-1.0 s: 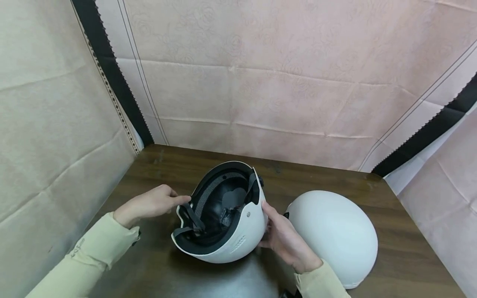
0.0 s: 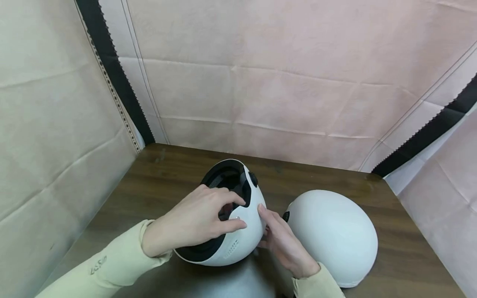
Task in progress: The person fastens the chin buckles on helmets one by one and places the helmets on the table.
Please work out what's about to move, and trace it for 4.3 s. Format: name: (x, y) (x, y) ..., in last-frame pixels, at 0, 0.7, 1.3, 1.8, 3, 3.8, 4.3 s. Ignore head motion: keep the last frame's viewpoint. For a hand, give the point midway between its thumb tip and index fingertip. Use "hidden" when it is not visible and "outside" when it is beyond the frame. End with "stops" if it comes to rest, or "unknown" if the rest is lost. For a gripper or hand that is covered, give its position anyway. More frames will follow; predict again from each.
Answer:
left hand: (243, 215) (239, 214) (232, 215) (228, 212) (222, 203) (221, 204) (213, 203)

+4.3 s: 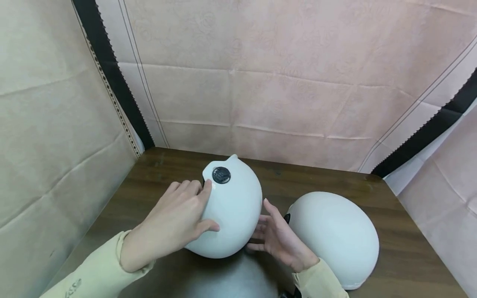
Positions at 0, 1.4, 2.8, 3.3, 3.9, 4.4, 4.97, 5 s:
white helmet: (225, 209) (224, 216) (223, 218) (220, 220) (218, 220) (215, 221) stops
left hand: (214, 206) (209, 212) (222, 217) (225, 214) (221, 212) (215, 206) (207, 201) (207, 201)

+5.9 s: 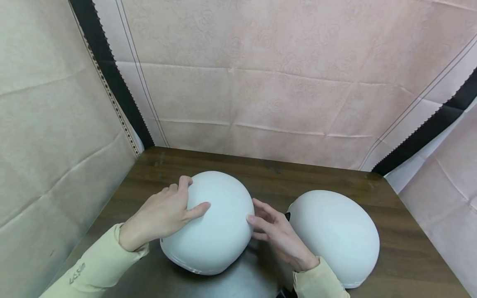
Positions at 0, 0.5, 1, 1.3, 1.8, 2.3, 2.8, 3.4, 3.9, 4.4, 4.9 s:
left hand: (198, 193) (194, 194) (193, 196) (193, 198) (192, 199) (194, 196) (193, 196) (194, 197) (196, 194) (209, 196) (281, 223)
right hand: (247, 208) (243, 207) (242, 205) (240, 205) (234, 206) (236, 207) (240, 211) (259, 213) (294, 209) (309, 210) (338, 208)

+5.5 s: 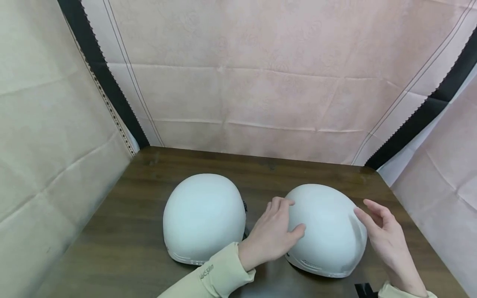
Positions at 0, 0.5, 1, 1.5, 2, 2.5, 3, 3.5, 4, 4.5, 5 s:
white helmet: (324, 231) (324, 231) (324, 231) (324, 231) (323, 229) (325, 227) (327, 226) (330, 223) (331, 221) stops
left hand: (297, 212) (295, 208) (301, 212) (305, 212) (303, 213) (304, 211) (307, 211) (306, 212) (304, 209) stops
right hand: (360, 204) (364, 206) (356, 213) (354, 217) (353, 216) (355, 210) (356, 207) (359, 203) (357, 198) (351, 203) (354, 206)

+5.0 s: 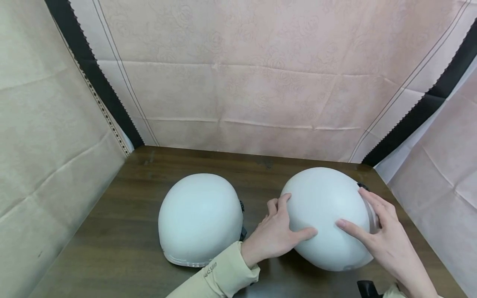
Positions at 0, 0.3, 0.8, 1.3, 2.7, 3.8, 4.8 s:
white helmet: (328, 219) (329, 219) (329, 222) (327, 222) (328, 221) (325, 219) (316, 221)
left hand: (301, 209) (298, 211) (304, 209) (303, 211) (313, 212) (305, 207) (304, 206)
right hand: (352, 204) (361, 207) (360, 209) (357, 210) (351, 216) (350, 208) (340, 210)

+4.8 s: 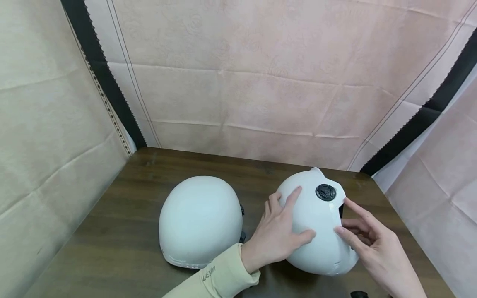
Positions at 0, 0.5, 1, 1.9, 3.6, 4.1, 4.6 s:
left hand: (304, 209) (298, 211) (294, 208) (292, 205) (276, 212) (273, 206) (271, 202)

